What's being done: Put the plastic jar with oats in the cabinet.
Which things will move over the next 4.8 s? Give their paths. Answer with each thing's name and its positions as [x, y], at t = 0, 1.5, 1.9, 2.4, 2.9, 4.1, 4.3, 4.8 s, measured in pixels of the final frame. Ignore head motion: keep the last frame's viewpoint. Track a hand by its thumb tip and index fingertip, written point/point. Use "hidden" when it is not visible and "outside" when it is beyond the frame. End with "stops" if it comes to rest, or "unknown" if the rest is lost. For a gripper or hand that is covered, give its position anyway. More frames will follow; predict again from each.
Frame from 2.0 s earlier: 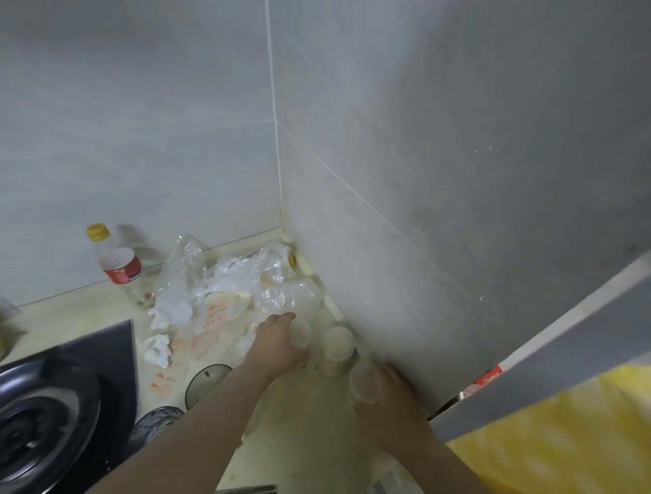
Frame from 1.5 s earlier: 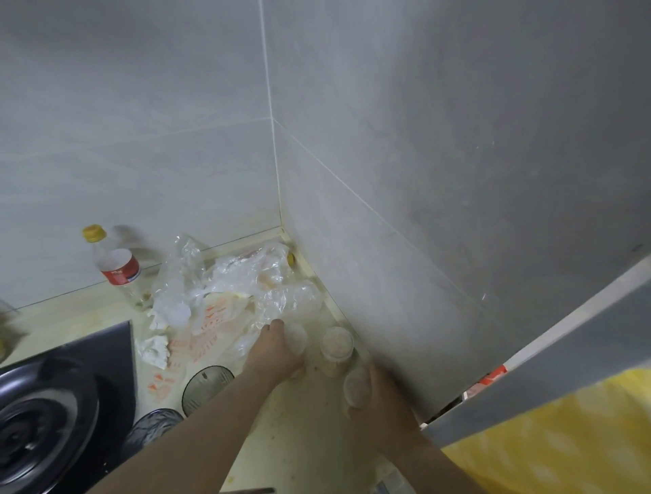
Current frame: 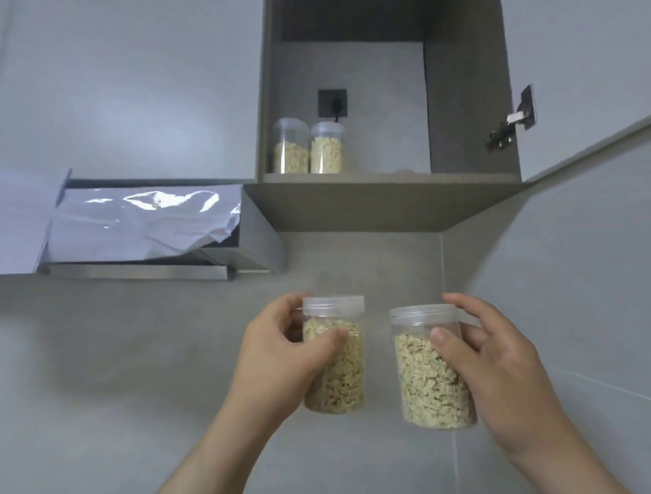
clear plastic jar of oats: [334, 353] [374, 126] [378, 133] [378, 133] [372, 138] [368, 133] stops
clear plastic jar of oats: [432, 367] [417, 130] [418, 130] [411, 133] stops
left hand: [339, 340]/[332, 309] [383, 108]/[364, 125] [379, 131]/[364, 103] [376, 141]/[385, 112] [362, 148]/[375, 111] [415, 252]/[407, 205] [417, 350]/[413, 310] outside
right hand: [424, 345]/[436, 300] [409, 108]/[424, 98] [420, 134]/[417, 89] [418, 143]/[411, 95] [410, 150]/[405, 99] [458, 268]/[459, 233] [476, 385]/[476, 350] outside

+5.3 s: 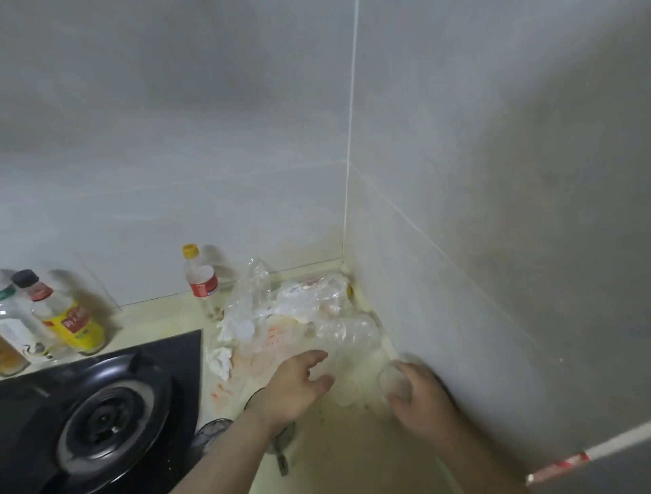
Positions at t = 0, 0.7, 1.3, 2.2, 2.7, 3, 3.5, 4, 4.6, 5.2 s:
clear plastic jar of oats: [395, 384] [394, 387] [374, 318] hidden hidden hidden hidden hidden hidden hidden
left hand: [332, 373]/[327, 350] [330, 395]/[329, 369] [291, 298]/[292, 268] unknown
right hand: [383, 395]/[393, 372] [382, 401]/[388, 372] [367, 325]/[384, 277] unknown

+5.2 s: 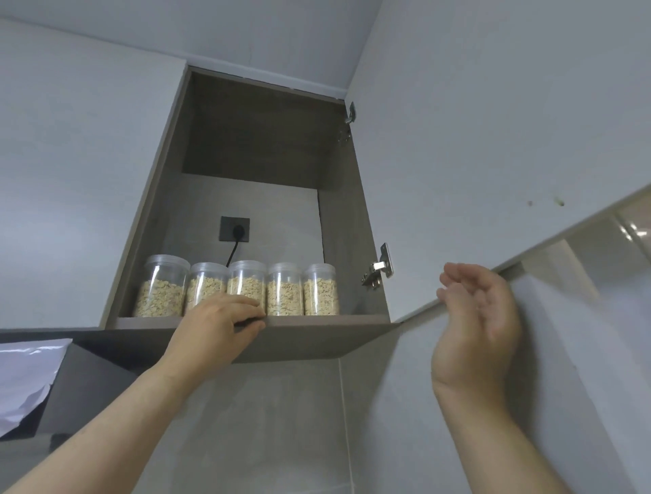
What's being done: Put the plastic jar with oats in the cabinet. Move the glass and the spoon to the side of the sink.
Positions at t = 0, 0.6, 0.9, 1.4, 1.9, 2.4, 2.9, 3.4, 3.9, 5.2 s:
white cabinet door: [488, 138] [546, 68] [536, 52] [496, 30] [315, 18] [250, 122] [260, 176] [271, 195] [263, 204] [165, 282]
left hand: [259, 325]/[264, 317] [291, 306]/[297, 284] [517, 163]/[527, 121] [532, 31]/[535, 57] outside/[270, 27] [97, 189]/[117, 109] [108, 254]/[123, 198] [119, 294]/[131, 248] [124, 306]/[138, 259] outside
right hand: [456, 288]/[460, 264] outside outside outside/[565, 60] [404, 109]/[315, 104] [247, 248]/[230, 199] [239, 278]/[241, 230] [230, 299]/[235, 257] [231, 308]/[235, 264] outside/[219, 484]

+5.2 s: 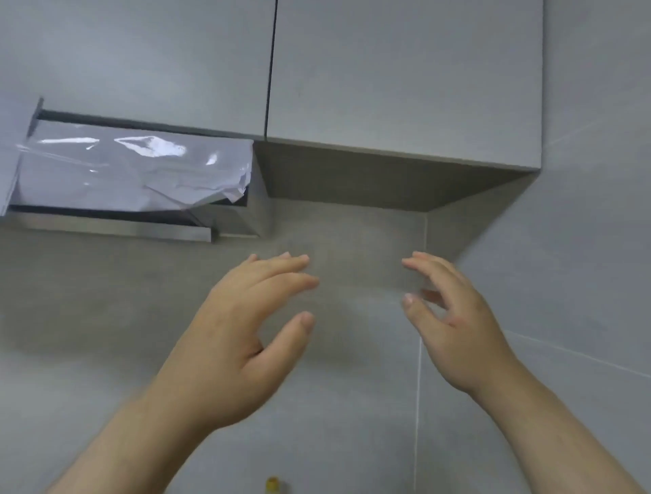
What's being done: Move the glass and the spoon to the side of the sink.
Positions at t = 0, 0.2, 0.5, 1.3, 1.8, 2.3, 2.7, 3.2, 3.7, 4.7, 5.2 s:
left hand: [308, 311]/[321, 284] [302, 460]/[318, 408] outside outside outside outside outside outside outside outside outside
right hand: [405, 299]/[392, 264] [432, 389]/[424, 353] outside outside outside outside outside outside outside outside outside

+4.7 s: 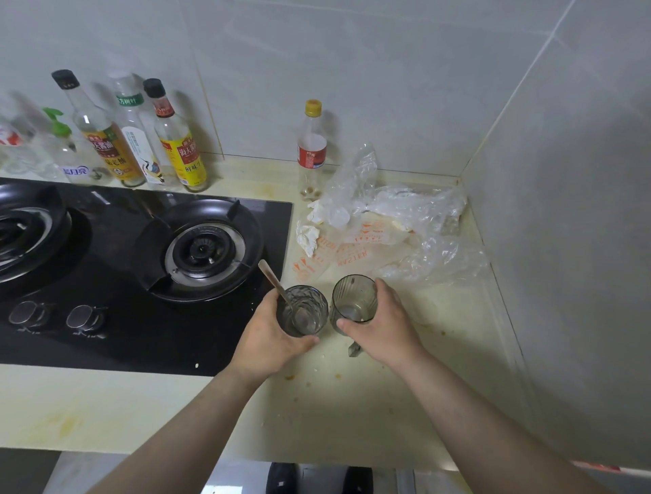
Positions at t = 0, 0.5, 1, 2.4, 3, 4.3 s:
metal spoon: [282, 291] [278, 292] [114, 359] hidden hidden outside
textured grey glass tumbler: [302, 312] [297, 312] [168, 370] hidden hidden outside
ribbed smoky glass mug: [354, 304] [356, 289] [304, 312] hidden hidden outside
left hand: [319, 341]/[296, 293] [316, 341]/[286, 289] [213, 409]/[139, 349] unknown
right hand: [336, 320]/[369, 279] [342, 306]/[372, 264] [285, 348]/[304, 250] unknown

